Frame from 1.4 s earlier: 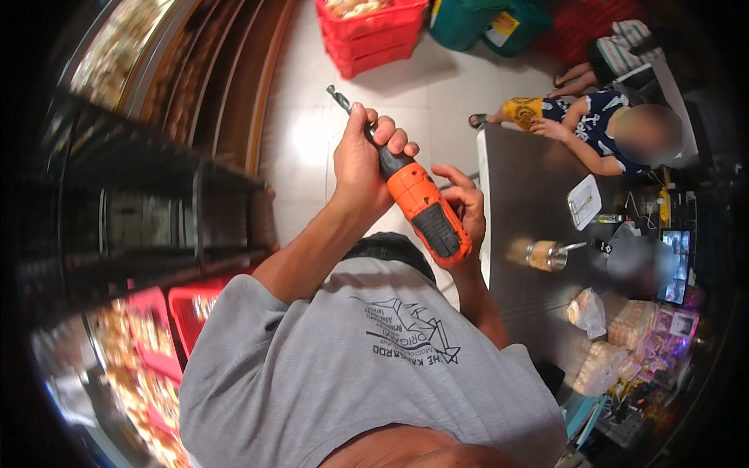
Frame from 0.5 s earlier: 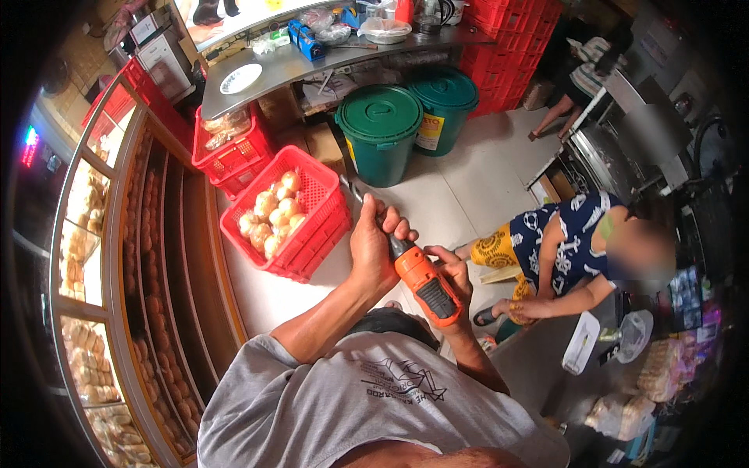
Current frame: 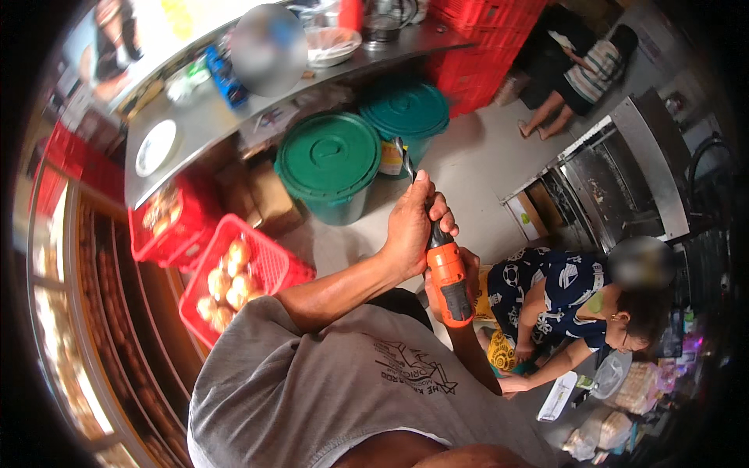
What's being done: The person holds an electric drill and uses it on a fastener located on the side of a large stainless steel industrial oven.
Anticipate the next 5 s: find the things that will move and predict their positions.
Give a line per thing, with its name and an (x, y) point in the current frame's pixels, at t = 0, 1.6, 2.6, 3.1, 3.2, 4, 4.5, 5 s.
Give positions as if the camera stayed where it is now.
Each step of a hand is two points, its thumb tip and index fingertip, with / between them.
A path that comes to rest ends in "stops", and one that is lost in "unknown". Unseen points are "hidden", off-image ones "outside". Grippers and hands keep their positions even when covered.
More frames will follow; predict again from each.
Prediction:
orange and black cordless drill: (446, 269) (557, 86) (606, 104) (617, 112) (615, 109) (616, 91) (617, 85) (609, 78)
left hand: (422, 171)/(431, 197) (552, 85)/(556, 83) (606, 25)/(608, 24) (624, 43)/(629, 47) (626, 46)/(632, 49) (620, 72)/(620, 71) (593, 85)/(590, 86) (596, 79)/(594, 79)
right hand: (424, 273)/(454, 256) (554, 84)/(562, 86) (602, 101)/(606, 106) (613, 109)/(615, 112) (612, 107)/(614, 110) (614, 90)/(616, 91) (615, 85)/(617, 85) (609, 79)/(610, 79)

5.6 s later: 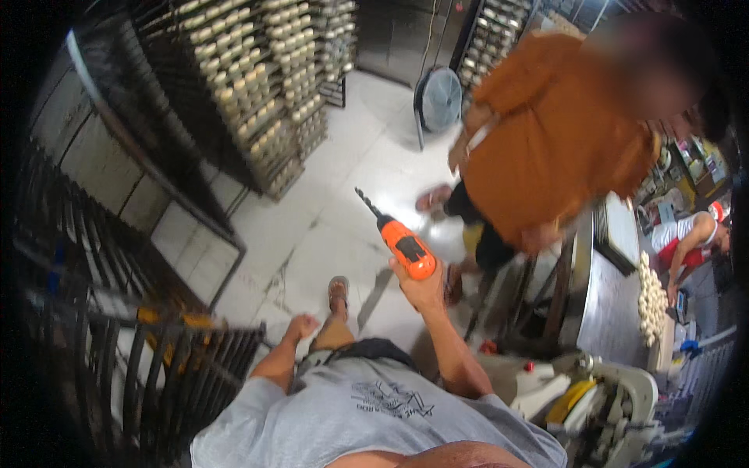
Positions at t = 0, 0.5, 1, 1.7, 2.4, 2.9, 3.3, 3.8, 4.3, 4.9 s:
orange and black cordless drill: (403, 243) (430, 82) (419, 15) outside outside outside stops
left hand: (319, 323)/(313, 323) (347, 165)/(343, 164) (352, 126)/(348, 129) (430, 1)/(433, 4) outside stops
right hand: (394, 261)/(408, 236) (417, 89)/(429, 79) (408, 19)/(414, 15) outside outside outside stops

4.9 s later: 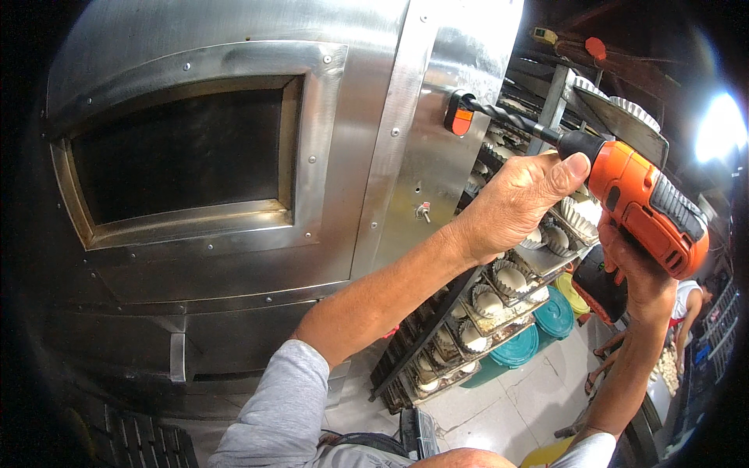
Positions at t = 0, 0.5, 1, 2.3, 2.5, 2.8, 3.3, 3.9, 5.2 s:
orange and black cordless drill: (632, 195) (630, 194) (629, 192) (630, 189) (632, 187) (633, 186) (633, 185) (658, 237) (614, 212)
left hand: (581, 149)/(596, 192) (575, 145)/(596, 189) (573, 143)/(599, 172) (557, 124)/(592, 171) (559, 127)/(591, 170) unknown
right hand: (609, 235)/(613, 214) (609, 231)/(613, 213) (606, 232)/(610, 215) (608, 227)/(610, 212) (609, 228)/(612, 213) (611, 228)/(611, 214) (614, 224)/(611, 210) (629, 270)/(630, 245) (590, 253)/(596, 229)

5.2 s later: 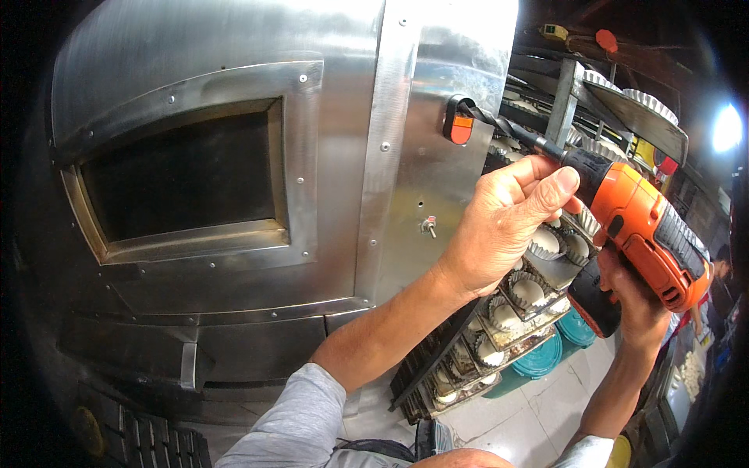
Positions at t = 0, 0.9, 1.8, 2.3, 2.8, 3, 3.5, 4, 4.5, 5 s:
orange and black cordless drill: (632, 220) (646, 196) (647, 194) (648, 190) (648, 192) (650, 192) (664, 310) (581, 350) (453, 380) (437, 391)
left hand: (575, 170)/(583, 178) (565, 148)/(586, 166) (564, 133)/(595, 160) (563, 133)/(594, 163) (562, 134)/(593, 164) (562, 132)/(596, 164) (505, 258)/(500, 221) (510, 357)/(513, 269) (473, 350)/(466, 361) (461, 365)/(456, 373)
right hand: (606, 266)/(614, 238) (622, 239)/(627, 224) (623, 241)/(626, 225) (628, 238)/(629, 220) (629, 244)/(631, 225) (630, 246)/(632, 221) (626, 338)/(636, 300) (542, 356)/(550, 333) (482, 362)/(480, 335) (492, 135)/(474, 108)

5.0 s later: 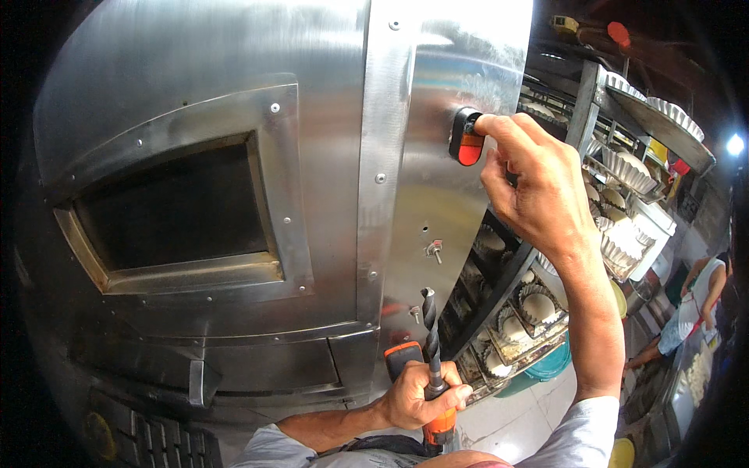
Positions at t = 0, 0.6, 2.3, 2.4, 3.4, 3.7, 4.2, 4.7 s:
orange and black cordless drill: (438, 415) (441, 418) (513, 397) (525, 391) (650, 271) (667, 251) (684, 233) (683, 239)
left hand: (463, 391)/(457, 398) (469, 395)/(462, 400) (543, 347)/(534, 367) (553, 342)/(545, 366) (626, 211)/(631, 216) (623, 184)/(636, 199) (626, 186)/(651, 174) (625, 194)/(657, 174)
right hand: (504, 155)/(483, 124) (503, 157)/(487, 124) (523, 394)/(535, 348) (529, 389)/(543, 346) (619, 312)/(632, 277) (641, 298)/(648, 261) (658, 285)/(664, 253) (652, 295)/(658, 258)

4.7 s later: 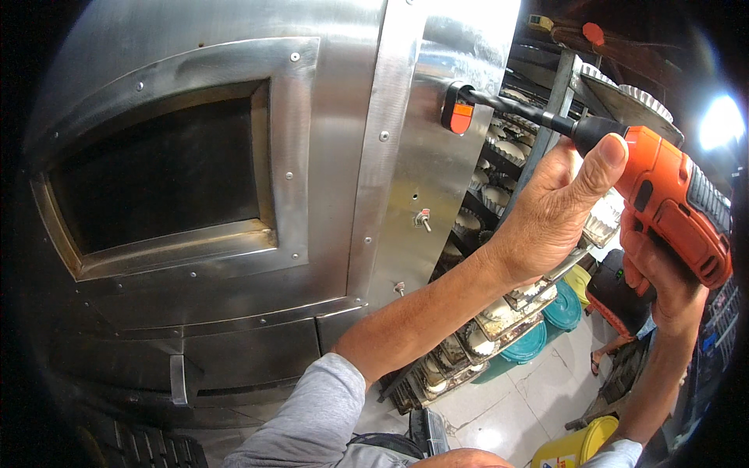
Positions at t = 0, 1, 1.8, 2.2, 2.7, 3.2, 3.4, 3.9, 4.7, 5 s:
orange and black cordless drill: (660, 190) (657, 204) (468, 385) (442, 384) (433, 379) (431, 386) (432, 389) (430, 393) (427, 403) (427, 404)
left hand: (610, 140)/(632, 139) (609, 152)/(627, 159) (494, 352)/(478, 368) (460, 355)/(451, 369) (446, 350)/(439, 361) (448, 358)/(439, 367) (449, 362)/(442, 371) (449, 365)/(443, 374) (449, 376)/(440, 383) (448, 377)/(439, 383)
right hand: (637, 242)/(638, 214) (637, 260)/(635, 234) (474, 374)/(477, 347) (484, 105)/(490, 92) (473, 98)/(470, 94) (482, 106)/(475, 94) (486, 121)/(475, 98) (488, 126)/(480, 99) (474, 100)/(469, 81) (479, 99)/(482, 85)

